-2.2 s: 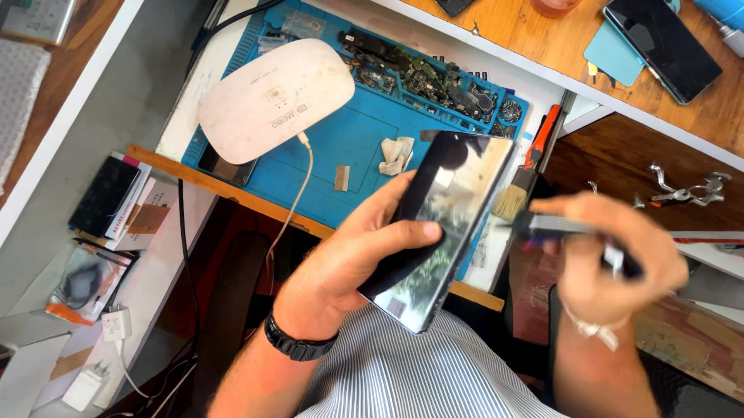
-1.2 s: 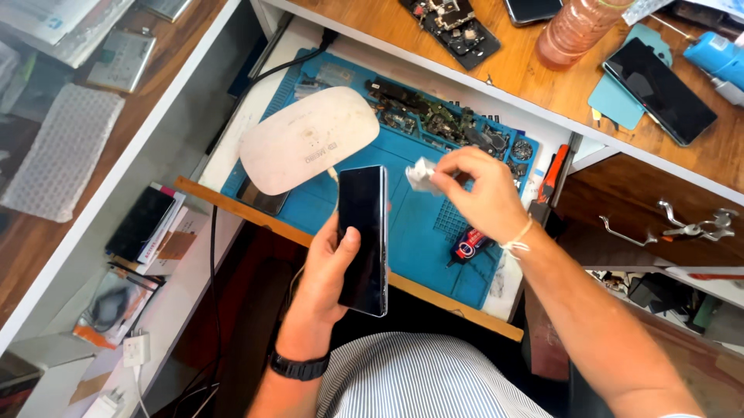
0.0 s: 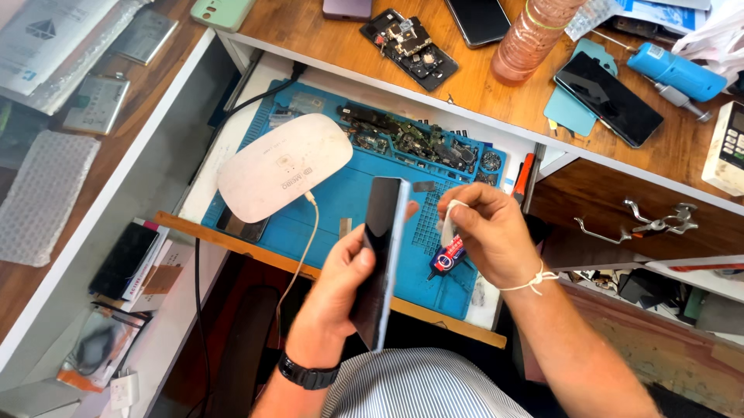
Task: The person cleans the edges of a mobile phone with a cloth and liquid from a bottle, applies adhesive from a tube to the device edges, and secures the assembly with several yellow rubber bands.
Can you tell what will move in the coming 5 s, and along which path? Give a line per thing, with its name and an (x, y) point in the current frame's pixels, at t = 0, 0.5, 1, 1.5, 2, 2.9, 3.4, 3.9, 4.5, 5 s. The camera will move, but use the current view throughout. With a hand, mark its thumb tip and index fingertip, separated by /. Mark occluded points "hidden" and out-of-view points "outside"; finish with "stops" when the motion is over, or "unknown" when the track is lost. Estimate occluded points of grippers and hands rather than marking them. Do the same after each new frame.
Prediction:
black smartphone with light blue frame: (381, 262) (407, 260) (366, 262) (378, 266) (377, 267) (380, 265) (388, 265) (408, 263) (409, 251) (412, 253)
small stained white cloth: (450, 223) (446, 202) (416, 192) (422, 204) (421, 207) (426, 207) (441, 204) (458, 210) (477, 243) (443, 241)
clear pinkish plastic bottle: (534, 37) (534, 37) (524, 5) (483, 92) (486, 86) (489, 87) (538, 17) (500, 81) stops
left hand: (367, 251)/(402, 217) (403, 255)/(424, 227) (337, 250)/(384, 218) (359, 257)/(403, 218) (359, 257)/(406, 217) (362, 256)/(401, 224) (372, 262)/(414, 216) (398, 257)/(429, 223) (414, 238)/(421, 221) (417, 238)/(422, 218)
right hand: (455, 209)/(455, 209) (445, 208)/(460, 183) (488, 52)/outside (469, 95)/(452, 73) (463, 88)/(456, 76) (464, 98)/(454, 82) (499, 35)/outside (480, 177)/(450, 175) (485, 222)/(488, 212) (448, 245)/(442, 237)

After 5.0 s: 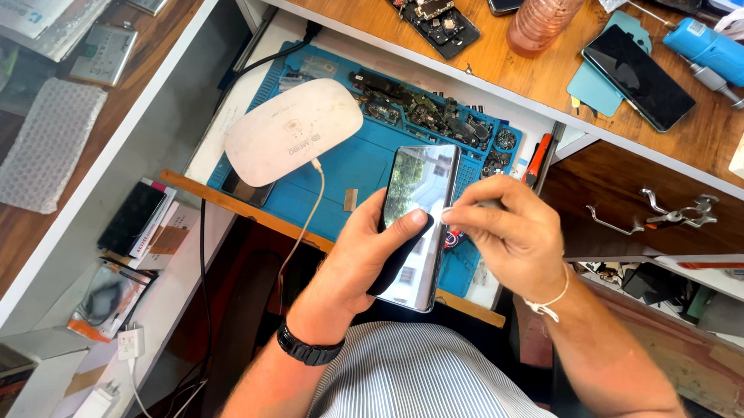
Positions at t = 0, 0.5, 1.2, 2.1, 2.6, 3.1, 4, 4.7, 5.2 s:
black smartphone with light blue frame: (414, 228) (413, 229) (415, 227) (420, 227) (436, 227) (431, 230) (435, 236) (440, 237) (440, 241)
small stained white cloth: (448, 216) (442, 238) (433, 267) (429, 300) (485, 308) (479, 254) (478, 256) (469, 248) (470, 235)
left hand: (420, 212)/(427, 192) (419, 211)/(427, 199) (417, 208)/(432, 196) (416, 205)/(434, 199) (425, 204)/(451, 204) (426, 207)/(449, 210) (433, 210)/(452, 212) (437, 213)/(456, 209) (437, 217)/(456, 210)
right hand: (453, 222)/(447, 213) (444, 240)/(441, 234) (433, 273)/(433, 264) (432, 297)/(428, 299) (505, 299)/(489, 299) (484, 263)/(488, 257) (488, 253)/(489, 258) (478, 239)/(478, 237) (472, 231)/(473, 228)

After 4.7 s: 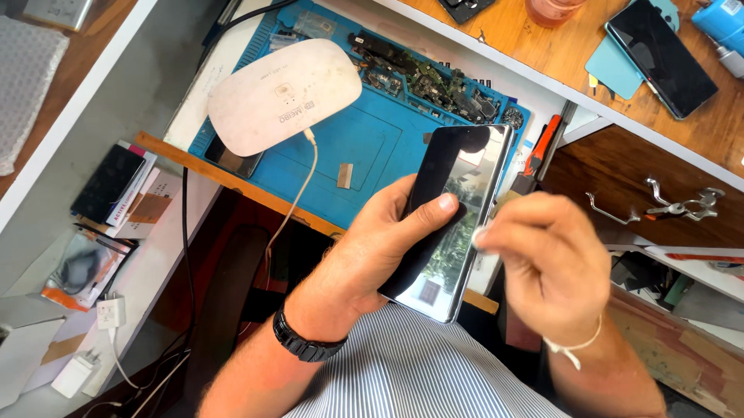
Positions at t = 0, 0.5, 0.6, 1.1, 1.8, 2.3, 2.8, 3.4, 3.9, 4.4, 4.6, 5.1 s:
black smartphone with light blue frame: (448, 223) (446, 227) (444, 225) (449, 223) (452, 221) (453, 221) (456, 227) (458, 227) (464, 230) (460, 231) (458, 224) (452, 214)
small stained white cloth: (480, 238) (482, 223) (470, 246) (447, 295) (472, 238) (462, 268) (459, 283) (468, 267) (476, 262) (469, 275) (440, 361) (500, 267)
left hand: (447, 197)/(466, 191) (447, 201)/(465, 193) (445, 200)/(464, 192) (447, 197)/(468, 195) (450, 195)/(469, 194) (451, 197)/(473, 198) (455, 200)/(474, 204) (458, 199)/(478, 205) (461, 203)/(484, 208) (459, 203)/(479, 205) (455, 195)/(478, 201) (443, 188)/(470, 194)
right hand: (489, 228)/(492, 226) (484, 218)/(486, 216) (478, 239)/(477, 237) (449, 289)/(454, 284) (488, 246)/(469, 246) (482, 278)/(468, 265) (479, 246)/(474, 251) (464, 299)/(463, 291) (466, 302)/(470, 293) (485, 254)/(478, 257) (443, 395)/(447, 382) (521, 262)/(534, 248)

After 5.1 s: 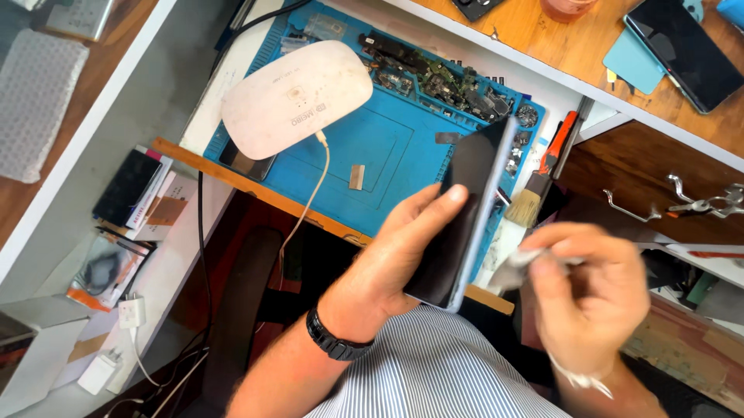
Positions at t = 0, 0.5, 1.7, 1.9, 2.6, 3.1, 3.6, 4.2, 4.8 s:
black smartphone with light blue frame: (463, 215) (398, 184) (391, 183) (386, 187) (396, 188) (400, 185) (421, 175) (426, 168) (425, 168)
red and black adhesive tube: (501, 199) (467, 208) (547, 252) (544, 262) (489, 249) (483, 245) (484, 220) (490, 203) (500, 207)
small stained white cloth: (513, 269) (429, 136) stops
left hand: (454, 189)/(481, 194) (354, 184)/(386, 149) (393, 188)/(377, 132) (392, 192)/(369, 134) (404, 196)/(384, 146) (417, 189)/(397, 169) (434, 190)/(409, 156) (458, 208)/(427, 166) (460, 208)/(427, 166)
right hand: (534, 263)/(547, 249) (486, 220)/(466, 183) (567, 244)/(559, 234) (531, 276)/(538, 255) (455, 272)/(475, 242) (452, 266)/(470, 239) (461, 232)/(477, 219) (466, 222)/(487, 203) (476, 223)/(492, 197)

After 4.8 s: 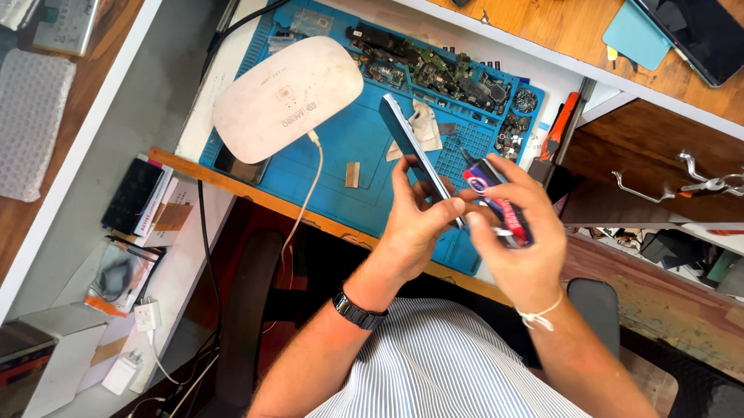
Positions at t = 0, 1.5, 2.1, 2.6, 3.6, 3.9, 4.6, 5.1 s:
black smartphone with light blue frame: (421, 163) (410, 165) (414, 169) (414, 172) (411, 167) (409, 167) (398, 162) (394, 167)
red and black adhesive tube: (496, 201) (483, 241) (480, 233) (477, 231) (492, 258) (494, 263) (491, 197) (475, 163)
left hand: (457, 202)/(424, 160) (432, 188)/(407, 159) (425, 189)/(405, 161) (425, 193)/(404, 164) (418, 187)/(403, 159) (416, 186)/(407, 162) (394, 177)/(407, 166) (392, 183)/(400, 159)
right hand: (473, 217)/(488, 191) (496, 252)/(486, 218) (488, 235)/(482, 207) (486, 232)/(480, 204) (505, 262)/(496, 231) (509, 270)/(499, 239) (487, 195)/(513, 164) (430, 228)/(447, 208)

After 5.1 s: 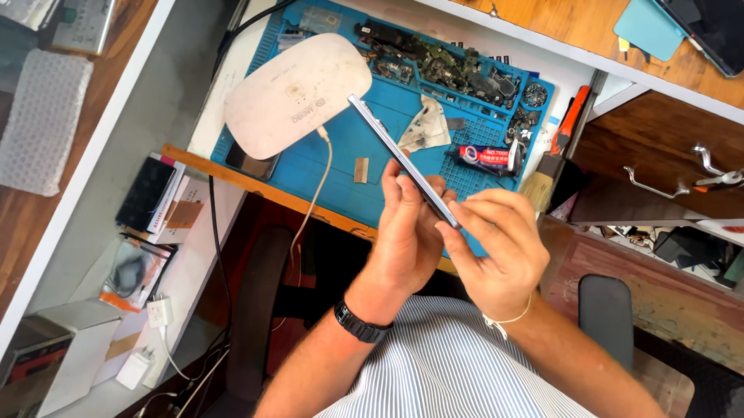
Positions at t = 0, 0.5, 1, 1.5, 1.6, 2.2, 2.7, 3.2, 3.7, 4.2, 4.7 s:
black smartphone with light blue frame: (403, 163) (402, 172) (353, 184) (352, 186) (358, 188) (385, 194) (397, 195) (391, 188) (379, 178) (413, 248) (429, 263)
small stained white cloth: (427, 128) (427, 128) (427, 128) (433, 120) (453, 148) (387, 285) (401, 277) (398, 299) (432, 128) stops
left hand: (401, 178)/(409, 155) (421, 206)/(402, 162) (373, 208)/(367, 173) (353, 217)/(362, 165) (357, 217)/(371, 171) (384, 219)/(398, 183) (397, 220)/(411, 171) (391, 213)/(402, 168) (410, 211)/(366, 145) (406, 249)/(399, 205) (452, 243)/(466, 235)
right hand: (439, 223)/(456, 202) (446, 235)/(463, 221) (415, 241)/(420, 219) (444, 124)/(455, 117) (470, 140)/(475, 140) (401, 279)/(396, 273) (418, 267)/(410, 262) (415, 292)/(410, 295) (437, 249)/(434, 215) (491, 229)/(479, 213) (455, 229)/(448, 228)

